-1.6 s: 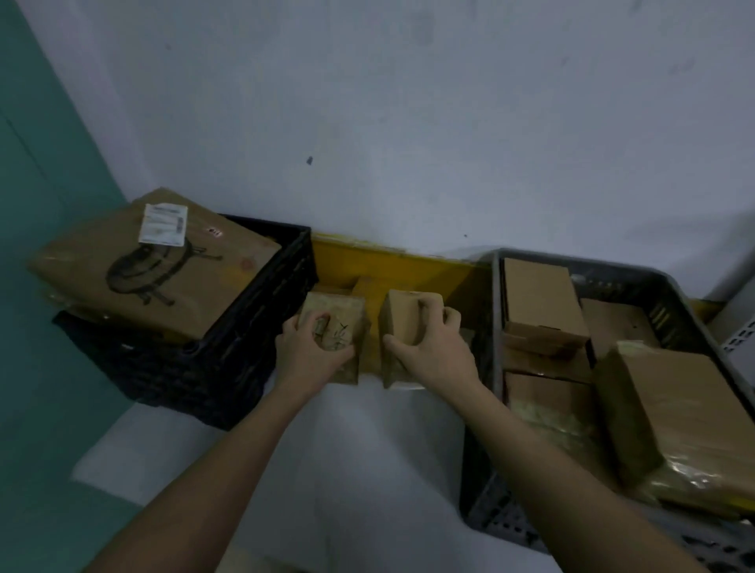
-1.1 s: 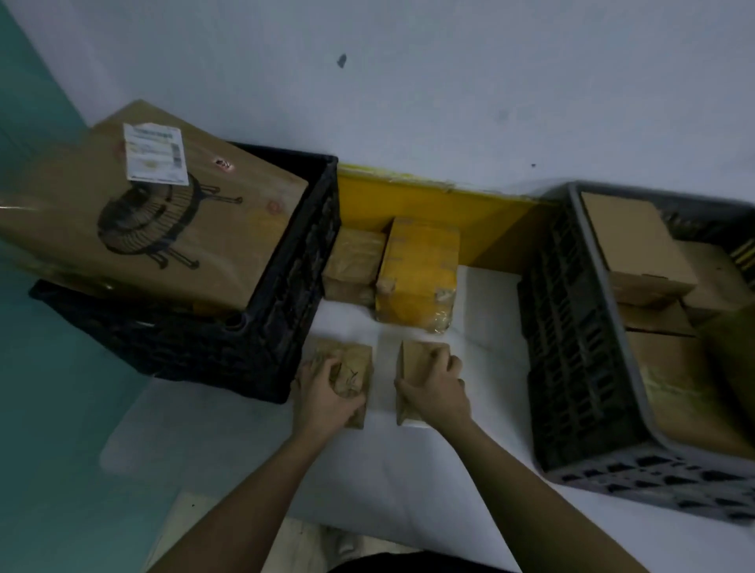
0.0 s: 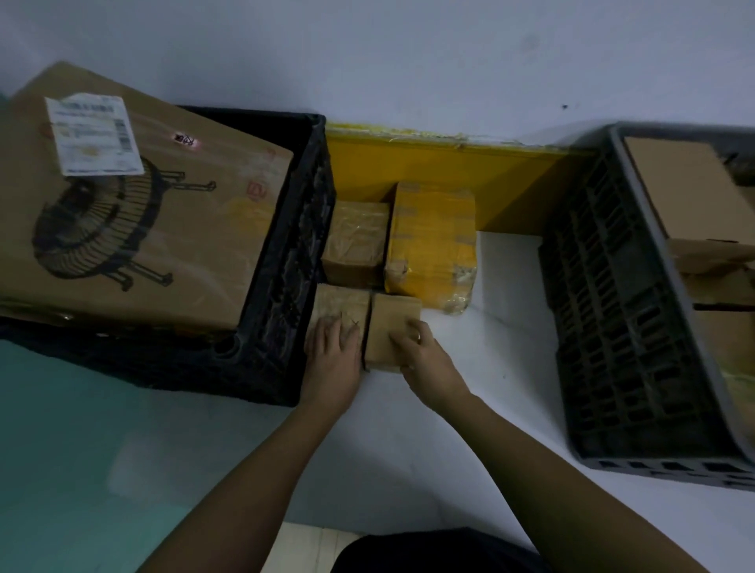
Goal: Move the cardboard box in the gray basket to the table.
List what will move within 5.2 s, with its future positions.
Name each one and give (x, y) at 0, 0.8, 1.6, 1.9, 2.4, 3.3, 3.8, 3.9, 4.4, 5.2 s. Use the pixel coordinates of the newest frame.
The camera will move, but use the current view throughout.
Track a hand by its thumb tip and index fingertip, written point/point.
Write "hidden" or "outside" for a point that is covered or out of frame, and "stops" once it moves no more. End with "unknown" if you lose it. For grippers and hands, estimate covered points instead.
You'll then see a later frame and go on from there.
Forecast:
medium tape-wrapped cardboard box: outside outside outside outside outside (657, 190) (535, 197) (524, 203) (496, 223) (523, 368)
flat plain cardboard mailer box: (694, 198) (694, 198) (694, 198) (694, 198) (694, 198) (694, 198) (696, 194) (681, 194) (708, 186) (671, 249)
left hand: (352, 353)/(349, 344) (379, 324)/(366, 332) (695, 218)/(640, 180) outside outside outside/(693, 181) (584, 188)/(548, 181) (564, 190)/(530, 184) (515, 215)/(504, 226) (540, 367)/(510, 353)
right hand: (403, 366)/(390, 329) (411, 332)/(410, 304) (741, 233)/(742, 198) outside outside outside outside (745, 227)/(736, 233) outside (748, 293)/(745, 283)

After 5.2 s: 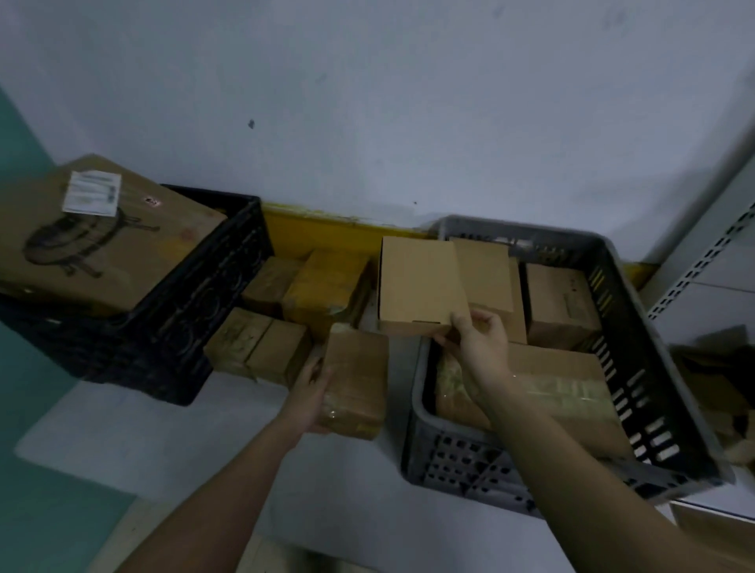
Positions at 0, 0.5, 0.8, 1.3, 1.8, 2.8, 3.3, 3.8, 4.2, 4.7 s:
medium tape-wrapped cardboard box: (355, 380) (372, 354) (375, 342) (387, 321) (383, 308) stops
flat plain cardboard mailer box: (422, 285) (409, 258) (397, 230) (389, 248) (331, 262) (317, 268) (323, 267) stops
left hand: (333, 361)/(326, 356) (349, 373)/(353, 350) (374, 396)/(382, 355) (380, 328)/(387, 302) (257, 291)/(257, 271) (232, 247)/(240, 228) (236, 252)/(241, 234) (368, 224)/(363, 209) (454, 259)/(443, 242) (489, 320)/(494, 304)
right hand: (456, 313)/(465, 310) (433, 280)/(447, 278) (414, 249)/(430, 247) (401, 264)/(416, 264) (345, 283)/(362, 280) (321, 288)/(337, 270) (309, 292)/(320, 272) (397, 241)/(403, 228) (504, 253)/(511, 242) (509, 300)/(509, 309)

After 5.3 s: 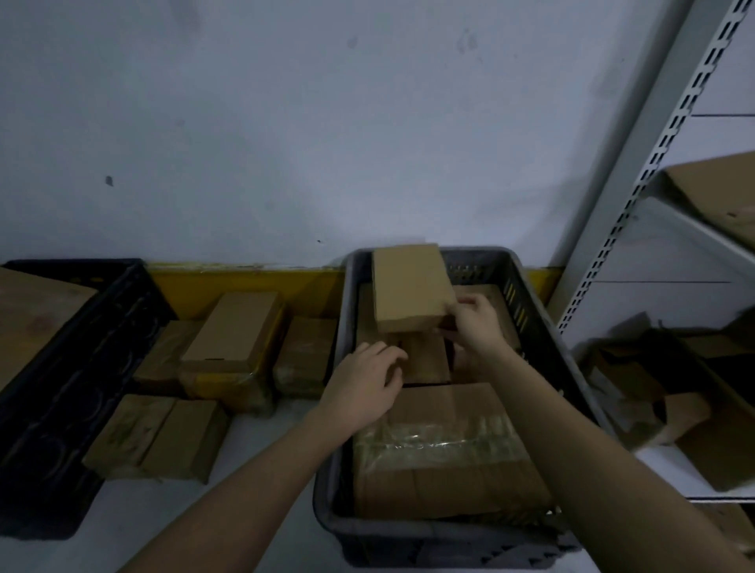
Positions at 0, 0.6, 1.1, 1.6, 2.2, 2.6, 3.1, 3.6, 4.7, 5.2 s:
flat plain cardboard mailer box: (412, 287) (489, 259) (496, 253) (504, 239) (355, 230) (321, 276) (296, 278) (292, 277) (213, 322) (219, 325)
small cardboard box with printed text: (493, 307) (480, 333) (476, 328) (458, 294) (276, 260) (291, 337) (306, 354) (299, 337) stops
left hand: (402, 364)/(409, 352) (500, 344)/(470, 333) (474, 329)/(460, 322) (457, 283)/(438, 274) (250, 279)/(233, 279) (266, 349)/(254, 347) (276, 353)/(272, 351) (234, 346)/(225, 327) (59, 366)/(70, 338) (51, 376)/(66, 343)
right hand: (448, 304)/(452, 300) (529, 285)/(531, 282) (533, 287)/(538, 281) (537, 279)/(540, 272) (392, 259)/(391, 256) (347, 293)/(354, 292) (321, 293)/(330, 291) (316, 295)/(323, 293) (219, 347)/(231, 335) (212, 357)/(236, 345)

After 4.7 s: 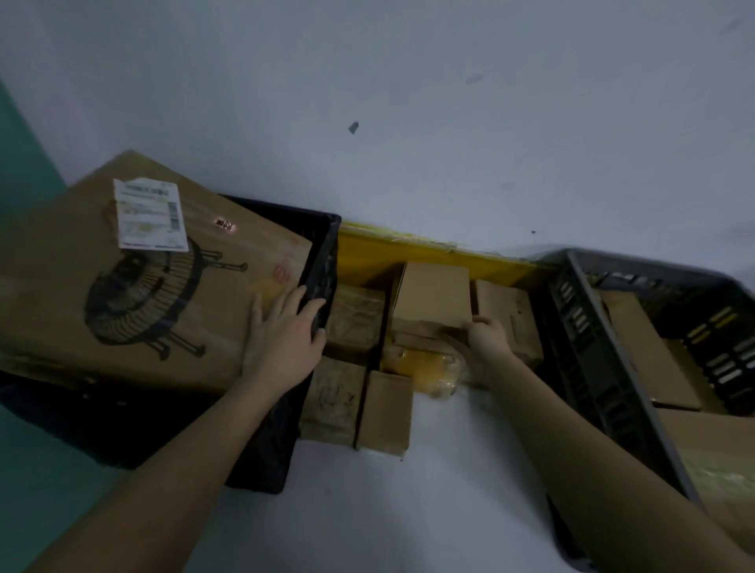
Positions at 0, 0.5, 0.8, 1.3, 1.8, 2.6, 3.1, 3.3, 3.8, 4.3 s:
large cardboard box with wide yellowish tape: (714, 467) (714, 467) (714, 467) (714, 467) (707, 467) outside (740, 254) (615, 281) (556, 283) (578, 248)
long cardboard box with small white sticker: (646, 348) (646, 348) (646, 348) (646, 348) (646, 348) (646, 348) (646, 348) (640, 367) (647, 363) outside
left hand: (322, 321)/(322, 292) (314, 331)/(321, 297) (311, 341)/(322, 296) (625, 326)/(624, 268) (722, 443)/(701, 403) outside outside/(743, 183) (629, 228)/(595, 231) (526, 246)/(506, 253) (538, 209)/(510, 221)
right hand: (463, 328)/(467, 317) (473, 339)/(485, 330) (517, 372)/(515, 360) (663, 394)/(653, 357) outside outside outside (671, 364)/(671, 368) (663, 380)/(681, 378) outside

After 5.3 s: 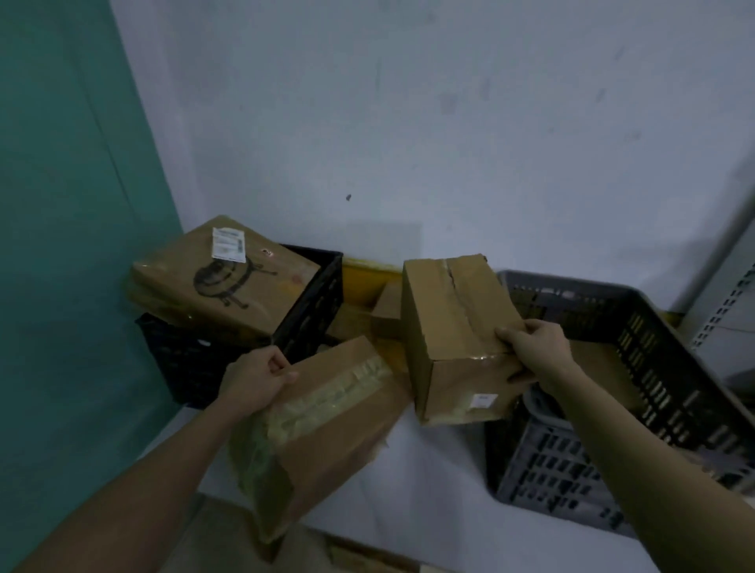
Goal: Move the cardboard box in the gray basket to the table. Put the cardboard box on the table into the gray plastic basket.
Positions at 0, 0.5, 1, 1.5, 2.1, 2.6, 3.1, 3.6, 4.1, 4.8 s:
large cardboard box with wide yellowish tape: (321, 425) (313, 428) (335, 449) (344, 431) (349, 415) stops
long cardboard box with small white sticker: (462, 337) (440, 424) (451, 410) (461, 392) (448, 387) stops
medium cardboard box with taped ends: (604, 372) (604, 372) (604, 372) (604, 372) (604, 372) (604, 372) (592, 371) (570, 383) (583, 340) (578, 295)
left hand: (298, 371)/(287, 374) (349, 462)/(358, 409) (339, 494)/(373, 443) (354, 465)/(383, 419) (501, 323)/(490, 309) (599, 327)/(578, 318) (578, 362)/(561, 350) (564, 377)/(533, 370) (572, 328)/(561, 326) (528, 302)/(495, 295)
right hand: (496, 329)/(507, 332) (472, 445)/(489, 435) (411, 429)/(431, 415) (420, 394)/(438, 385) (508, 323)/(510, 315) (640, 333)/(638, 324) (609, 379)/(618, 374) (590, 391)/(605, 387) (605, 346)/(617, 346) (636, 299)/(645, 284)

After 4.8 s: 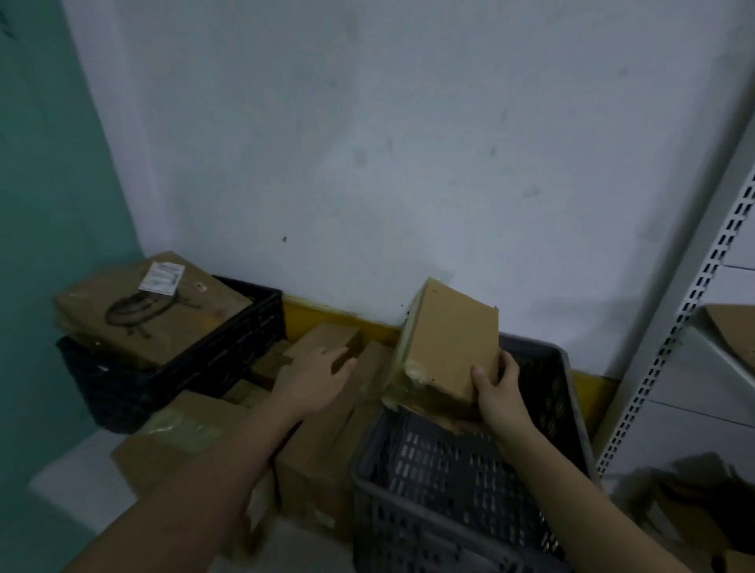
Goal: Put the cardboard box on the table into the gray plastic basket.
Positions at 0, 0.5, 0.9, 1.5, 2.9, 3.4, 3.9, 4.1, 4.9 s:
flat plain cardboard mailer box: (323, 340) (323, 340) (323, 340) (323, 340) (323, 340) (323, 340) (325, 345) (323, 341) (274, 283)
medium cardboard box with taped ends: (446, 352) (334, 361) (325, 406) (259, 375) (250, 362) (239, 360) stops
left hand: (357, 356)/(346, 346) (233, 363)/(236, 346) (206, 400)/(217, 385) (178, 380)/(193, 357) (239, 366)/(244, 358) (284, 342)/(289, 334) (307, 344)/(301, 347) (306, 340)/(297, 351) (263, 278)/(270, 282)
right hand: (478, 362)/(504, 347) (354, 359)/(380, 346) (335, 395)/(369, 382) (280, 368)/(300, 361) (250, 375)/(264, 360) (322, 336)/(331, 334) (333, 360)/(334, 365) (335, 349)/(343, 349) (259, 307)/(269, 294)

